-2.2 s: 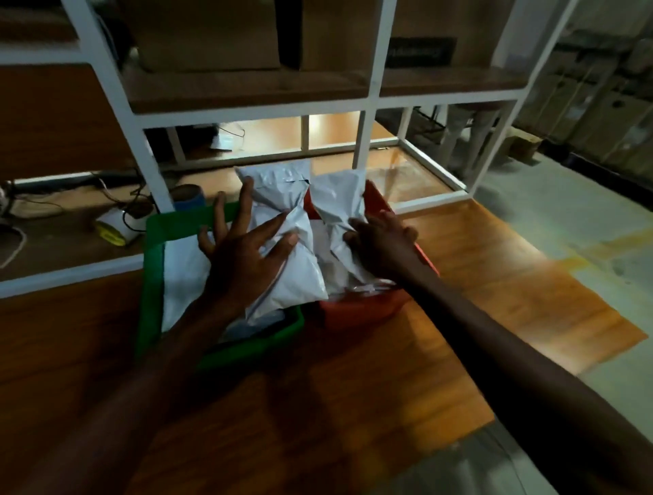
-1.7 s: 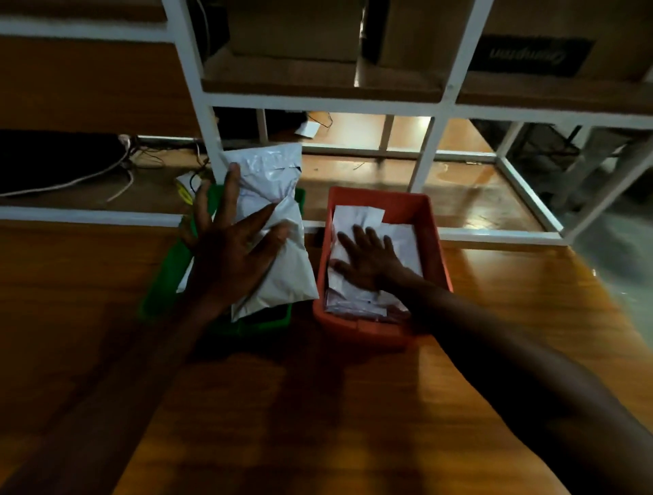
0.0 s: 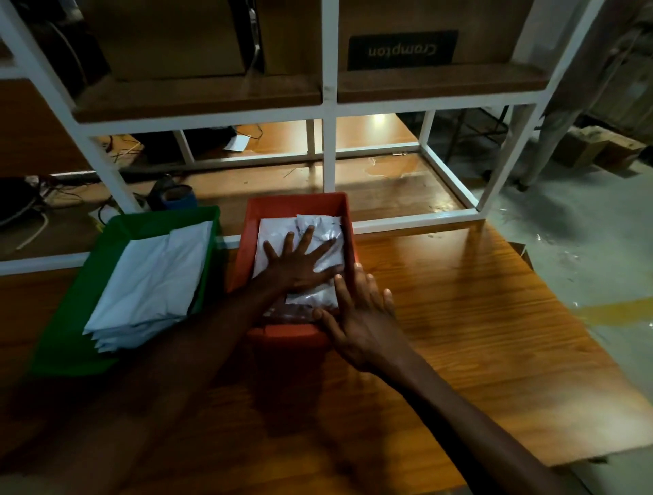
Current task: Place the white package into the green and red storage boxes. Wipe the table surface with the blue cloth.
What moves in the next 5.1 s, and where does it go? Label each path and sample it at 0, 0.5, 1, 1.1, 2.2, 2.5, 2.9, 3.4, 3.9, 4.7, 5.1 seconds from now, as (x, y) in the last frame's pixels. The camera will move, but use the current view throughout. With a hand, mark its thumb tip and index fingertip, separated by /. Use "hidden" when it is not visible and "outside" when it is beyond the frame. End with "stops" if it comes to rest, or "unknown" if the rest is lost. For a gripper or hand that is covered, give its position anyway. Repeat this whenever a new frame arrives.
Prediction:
red plastic storage box: (296, 267) (298, 267) (360, 265) (395, 260) (493, 246) (493, 246) (493, 246) (493, 246) (493, 246) (493, 246) hidden
green plastic storage box: (133, 291) (133, 291) (133, 291) (133, 291) (133, 291) (133, 291) (133, 291) (193, 282) (382, 267) (394, 261) (394, 261)
white plastic package: (318, 257) (315, 260) (378, 257) (414, 253) (510, 234) (510, 234) (510, 234) (510, 234) (510, 234) (510, 234) hidden
white plastic package: (273, 247) (273, 247) (337, 246) (377, 243) (475, 236) (475, 236) (475, 236) (475, 236) (475, 236) (475, 236) hidden
left hand: (341, 268)/(332, 238) (251, 247)/(241, 245) (304, 232)/(307, 246) (338, 228)/(339, 245) (454, 237)/(433, 230) (353, 264)/(341, 248) (104, 281)/(97, 277) (111, 279)/(122, 293) (323, 262)/(328, 288) (326, 304)/(313, 289) unknown
right hand: (318, 310)/(337, 271) (335, 238)/(339, 262) (421, 230)/(415, 257) (455, 226)/(447, 248) (550, 212)/(551, 201) (410, 253)/(406, 235) (213, 281)/(235, 260) (236, 261)/(236, 277) (438, 249)/(435, 264) (433, 329)/(438, 306) unknown

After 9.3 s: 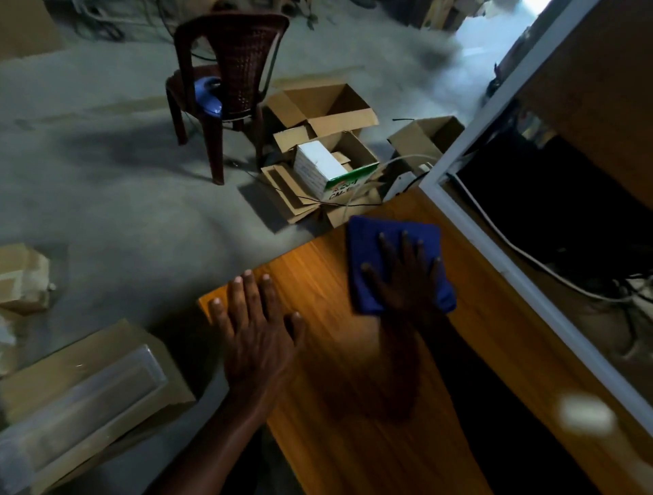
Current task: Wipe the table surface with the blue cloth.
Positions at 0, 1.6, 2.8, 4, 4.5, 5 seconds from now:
blue cloth: (398, 265) (504, 422) outside hidden outside outside
left hand: (293, 315)/(260, 282) (358, 388)/(314, 344) outside/(459, 493) unknown
right hand: (366, 263)/(385, 234) (469, 429)/(473, 370) outside/(596, 493) unknown

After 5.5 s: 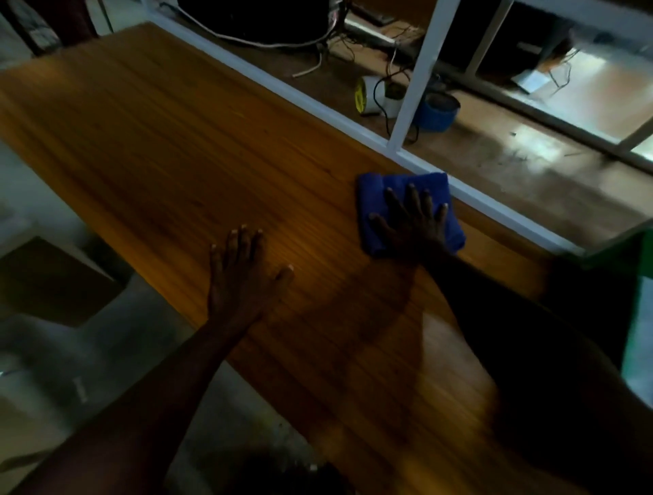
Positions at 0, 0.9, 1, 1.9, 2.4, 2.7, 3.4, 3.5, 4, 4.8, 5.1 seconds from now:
blue cloth: (408, 214) (461, 343) (476, 316) (440, 489) outside outside outside outside (300, 374) (134, 201) (72, 158)
left hand: (289, 266)/(258, 231) (392, 356)/(366, 305) (388, 353)/(366, 301) (387, 361)/(367, 310) outside/(508, 466) outside/(516, 484) (391, 424)/(370, 351) (352, 393)/(332, 326) (235, 297)/(215, 253) (90, 165)/(72, 146) (32, 128)/(17, 113)
right hand: (372, 215)/(390, 188) (426, 324)/(468, 309) (448, 301)/(491, 293) (393, 455)/(439, 424) outside outside outside outside/(428, 475) (257, 391)/(275, 334) (94, 221)/(109, 186) (35, 177)/(58, 141)

